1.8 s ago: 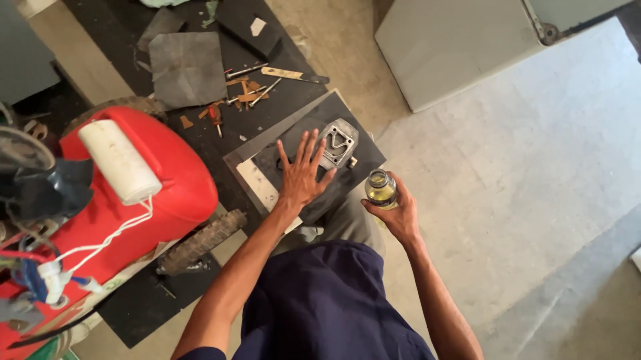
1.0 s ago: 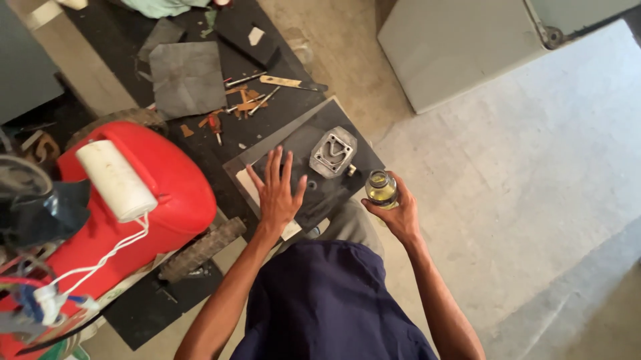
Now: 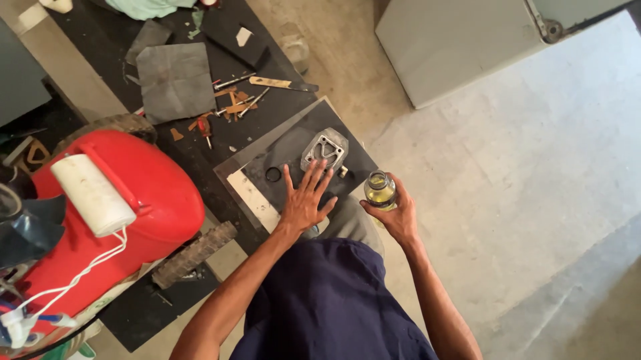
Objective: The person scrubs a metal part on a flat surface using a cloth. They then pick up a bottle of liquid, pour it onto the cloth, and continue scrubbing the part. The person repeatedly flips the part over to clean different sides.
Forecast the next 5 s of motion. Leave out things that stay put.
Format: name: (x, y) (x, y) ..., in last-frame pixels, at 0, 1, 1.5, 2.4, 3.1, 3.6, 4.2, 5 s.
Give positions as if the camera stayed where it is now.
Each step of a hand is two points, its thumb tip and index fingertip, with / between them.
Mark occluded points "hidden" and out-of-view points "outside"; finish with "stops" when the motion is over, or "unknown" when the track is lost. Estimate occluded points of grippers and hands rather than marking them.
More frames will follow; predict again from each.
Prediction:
left hand: (337, 197)/(334, 169) (287, 189)/(275, 174) (304, 186)/(292, 170) (337, 170)/(323, 140) (289, 187)/(273, 170) (329, 184)/(324, 158) (348, 175)/(343, 148) (293, 191)/(282, 174)

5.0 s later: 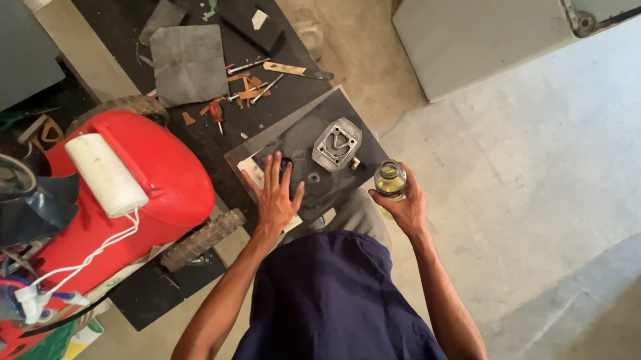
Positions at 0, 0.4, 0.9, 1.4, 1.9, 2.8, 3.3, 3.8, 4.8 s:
plastic bottle of yellow liquid: (391, 180) (390, 187) (388, 189) (385, 189) (387, 190) (391, 181) (302, 91) (344, 154) (327, 188)
black bottle cap: (286, 164) (286, 164) (286, 164) (286, 164) (286, 164) (286, 164) (286, 164) (287, 166) (289, 190)
left hand: (302, 182)/(292, 163) (323, 188)/(314, 163) (301, 183)/(285, 164) (321, 192)/(312, 168) (306, 179)/(288, 163) (288, 181)/(276, 163) (296, 175)/(268, 158) (297, 172)/(282, 159) (303, 199)/(286, 174)
right hand: (369, 196)/(394, 164) (368, 202)/(394, 171) (365, 204)/(393, 175) (364, 204)/(391, 173) (365, 204)/(393, 173) (365, 194)/(392, 160) (281, 115)/(297, 61) (327, 175)/(349, 130) (319, 212)/(319, 167)

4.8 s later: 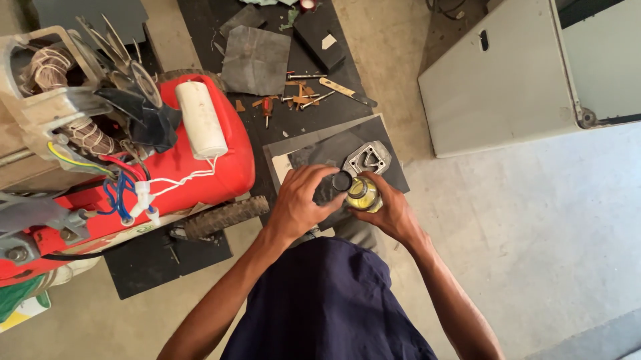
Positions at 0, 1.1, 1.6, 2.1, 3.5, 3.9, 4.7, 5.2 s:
plastic bottle of yellow liquid: (363, 194) (358, 192) (360, 192) (362, 191) (374, 6) outside (319, 3) (319, 3)
black bottle cap: (342, 181) (345, 183) (349, 186) hidden outside outside outside outside
left hand: (347, 194)/(340, 167) (343, 194)/(352, 171) (349, 198)/(359, 178) (354, 187)/(382, 186) (336, 161)/(333, 150) (309, 166)/(309, 155) (295, 164)/(311, 157) (353, 168)/(338, 143)
right hand: (350, 214)/(359, 174) (346, 212)/(355, 170) (347, 212)/(355, 171) (347, 206)/(358, 164) (357, 20)/outside outside (359, 146)/(383, 122) (349, 188)/(386, 146)

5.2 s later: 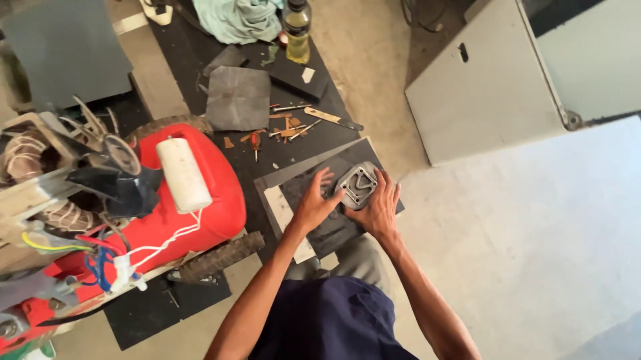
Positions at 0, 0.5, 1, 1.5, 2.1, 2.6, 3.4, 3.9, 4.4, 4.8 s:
finned metal cylinder head: (358, 186) (357, 185) (362, 185) (337, 198) (331, 194) (344, 200) (345, 205) (341, 179) (327, 189) (318, 196)
left hand: (345, 193)/(328, 168) (362, 212)/(341, 165) (359, 208)/(352, 152) (324, 234)/(304, 191) (322, 238)/(299, 191) stops
right hand: (343, 213)/(376, 168) (349, 223)/(383, 164) (363, 185)/(361, 167) (323, 225)/(333, 182) (313, 218)/(329, 177) (332, 220)/(342, 184) (329, 228)/(338, 194) (324, 196)/(339, 164) (309, 213)/(318, 176) (303, 221)/(312, 184)

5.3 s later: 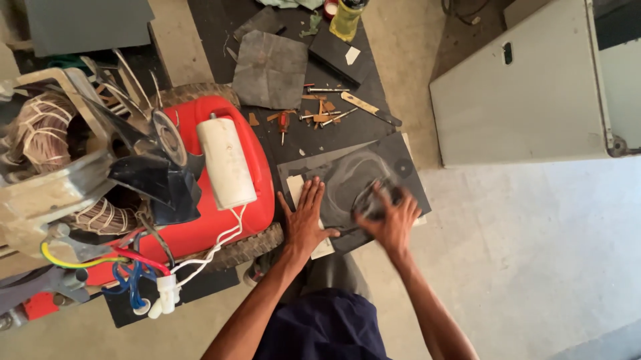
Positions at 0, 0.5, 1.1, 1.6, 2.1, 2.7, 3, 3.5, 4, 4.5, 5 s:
finned metal cylinder head: (378, 202) (360, 177) (377, 184) (347, 192) (372, 194) (352, 189) (355, 177) (365, 198) (368, 168) (351, 192) (374, 194)
right hand: (354, 219)/(374, 185) (335, 196)/(356, 162) (353, 200)/(374, 169) (329, 212)/(343, 176) (348, 214)/(366, 177) (332, 211)/(347, 175) (332, 199)/(345, 160) (344, 222)/(359, 186) (344, 185)/(366, 154) (332, 214)/(346, 177) (350, 211)/(368, 179)

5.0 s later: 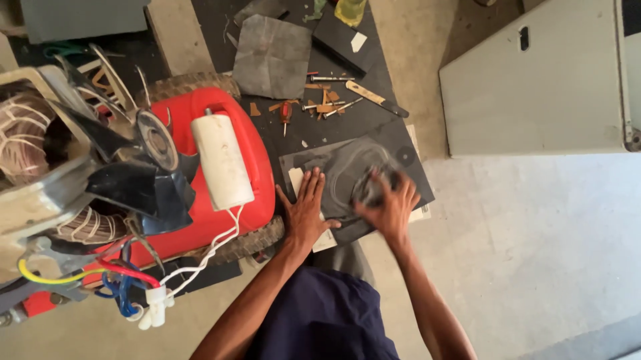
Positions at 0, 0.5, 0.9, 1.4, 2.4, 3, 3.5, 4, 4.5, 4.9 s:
finned metal cylinder head: (378, 189) (360, 163) (353, 175) (369, 198) (357, 198) (355, 173) (367, 201) (372, 167) (350, 195) (359, 201)
right hand: (353, 207)/(373, 173) (337, 187)/(355, 152) (329, 200)/(345, 159) (346, 225)/(359, 186) (338, 224)/(349, 186) (335, 193)/(348, 155) (350, 227)/(360, 189) (349, 189)/(368, 153) (332, 221)/(342, 181) (343, 232)/(351, 191)

